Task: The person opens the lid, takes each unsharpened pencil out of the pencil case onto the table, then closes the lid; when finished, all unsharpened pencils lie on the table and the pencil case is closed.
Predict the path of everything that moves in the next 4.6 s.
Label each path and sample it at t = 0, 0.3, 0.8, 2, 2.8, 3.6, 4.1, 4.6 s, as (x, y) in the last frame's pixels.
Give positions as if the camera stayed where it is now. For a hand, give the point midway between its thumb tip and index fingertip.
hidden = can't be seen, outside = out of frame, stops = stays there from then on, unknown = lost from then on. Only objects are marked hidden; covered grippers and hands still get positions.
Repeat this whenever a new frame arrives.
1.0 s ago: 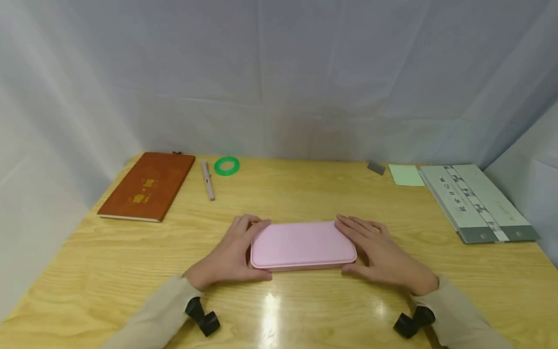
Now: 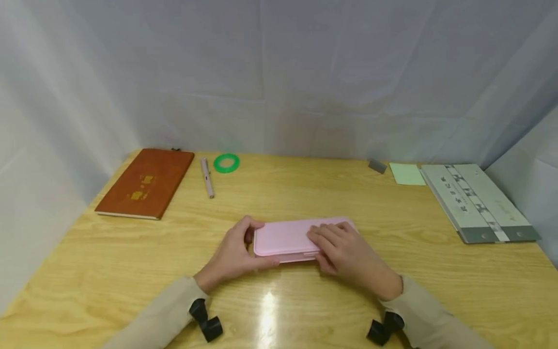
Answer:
pink pencil case: (305, 240) (305, 239) (304, 243) (306, 225) stops
black striped pencil: hidden hidden hidden (299, 231) (386, 230) (398, 230) stops
red striped pencil: hidden hidden hidden hidden hidden (300, 238) (300, 233) (404, 244)
left hand: (266, 242) (266, 241) (265, 241) (261, 232) stops
right hand: (303, 240) (303, 239) (306, 229) (299, 234) (379, 233) (314, 234) (300, 232) (393, 244)

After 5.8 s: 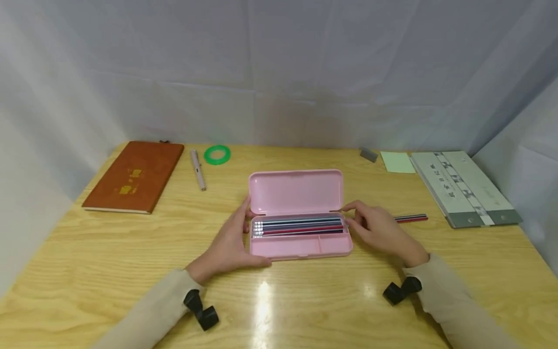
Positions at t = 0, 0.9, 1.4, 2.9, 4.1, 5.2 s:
red striped pencil: (298, 232) (294, 231) (301, 216) (389, 224) stops
teal striped pencil: hidden hidden (295, 223) (296, 223) (387, 238) (389, 229)
right hand: (335, 216) (298, 225) (308, 218) (322, 221) (392, 239) (382, 221)

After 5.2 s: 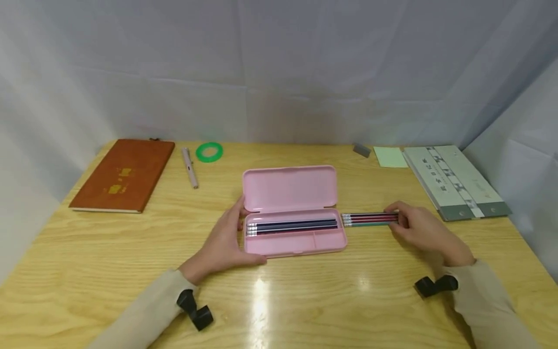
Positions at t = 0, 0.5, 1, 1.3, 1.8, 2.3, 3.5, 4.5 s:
dark blue striped pencil: hidden hidden (290, 221) (294, 214) (390, 240) (384, 227) stops
dark blue striped pencil: hidden hidden hidden (291, 226) (291, 226) (291, 226) (291, 227) (398, 239)
right hand: (376, 216) (337, 207) (302, 219) (309, 214) (393, 233) (387, 220) (296, 224) (397, 236)

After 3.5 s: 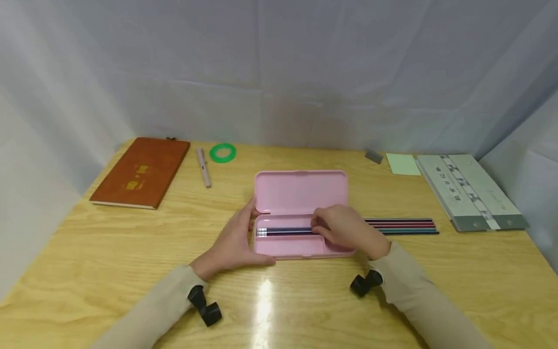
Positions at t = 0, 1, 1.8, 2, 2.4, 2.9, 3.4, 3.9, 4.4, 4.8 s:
dark blue striped pencil: (302, 229) (409, 246) (398, 232) stops
dark navy striped pencil: (301, 234) (301, 234) (301, 234) (301, 234) (301, 234) (301, 235) (307, 227) (400, 241) (399, 241) (367, 239)
right hand: (306, 227) (408, 244) (390, 232) (374, 228) (329, 225) (320, 231) (326, 226) (413, 245) (403, 240) (355, 226)

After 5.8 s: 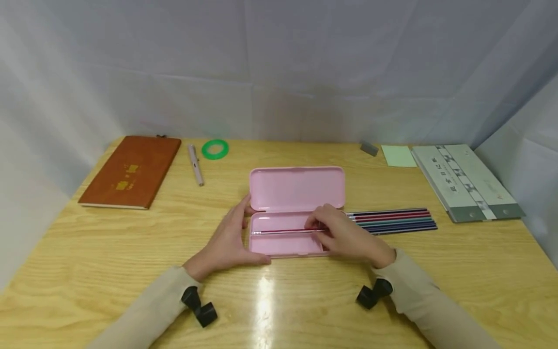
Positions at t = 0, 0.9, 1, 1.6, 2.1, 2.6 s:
pink pencil case: (300, 212) (300, 212) (300, 212) (300, 212) (300, 212) (300, 226)
red striped pencil: (296, 231) (396, 240) (395, 238) (422, 233) stops
right hand: (303, 229) (397, 239) (392, 237) (334, 191) (342, 185) (342, 197)

